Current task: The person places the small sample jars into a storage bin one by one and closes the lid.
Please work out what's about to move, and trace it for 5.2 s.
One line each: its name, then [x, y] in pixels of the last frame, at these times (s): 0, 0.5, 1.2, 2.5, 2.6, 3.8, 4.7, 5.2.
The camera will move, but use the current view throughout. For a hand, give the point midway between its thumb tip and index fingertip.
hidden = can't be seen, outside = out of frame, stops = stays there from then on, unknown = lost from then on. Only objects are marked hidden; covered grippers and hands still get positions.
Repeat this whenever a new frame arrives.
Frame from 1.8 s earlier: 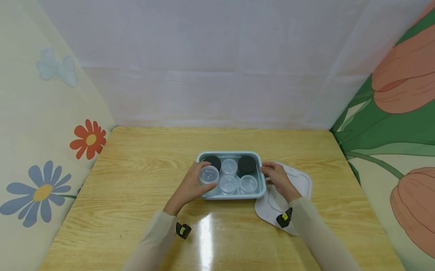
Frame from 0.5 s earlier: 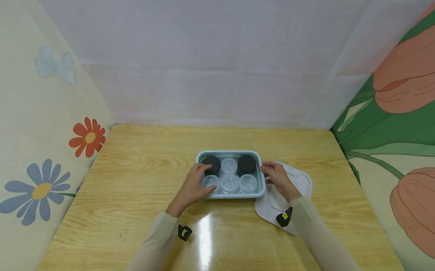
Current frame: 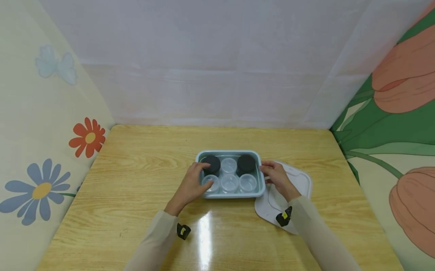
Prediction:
left hand: [204, 174] [198, 173] [188, 178] [204, 209] [210, 209] [244, 206] [252, 210] [255, 211]
right hand: [253, 165] [254, 164] [267, 166] [293, 168] [295, 168] [303, 174] [303, 176] [307, 177]

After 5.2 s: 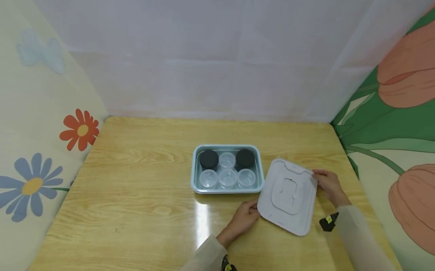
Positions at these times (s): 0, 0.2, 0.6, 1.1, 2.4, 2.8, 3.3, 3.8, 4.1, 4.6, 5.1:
white plastic bin lid: [287, 196] [289, 196] [290, 195] [293, 194] [288, 186] [282, 186] [275, 182] [266, 180] [261, 178] [252, 174] [247, 174]
left hand: [253, 207] [254, 207] [253, 206] [255, 206] [246, 197] [240, 195] [231, 189] [219, 183] [211, 180] [201, 180] [194, 179]
right hand: [306, 173] [307, 172] [309, 168] [313, 167] [312, 162] [308, 162] [303, 161] [296, 160] [294, 158] [286, 155] [283, 152]

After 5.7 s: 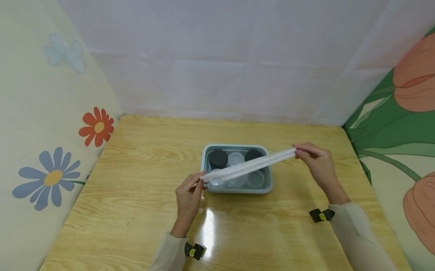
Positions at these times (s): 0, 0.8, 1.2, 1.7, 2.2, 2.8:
white plastic bin lid: [248, 166] [240, 159] [238, 161] [238, 164] stops
left hand: [197, 176] [196, 182] [194, 182] [196, 186] stops
right hand: [286, 148] [271, 137] [266, 138] [261, 143] [260, 146] [260, 148]

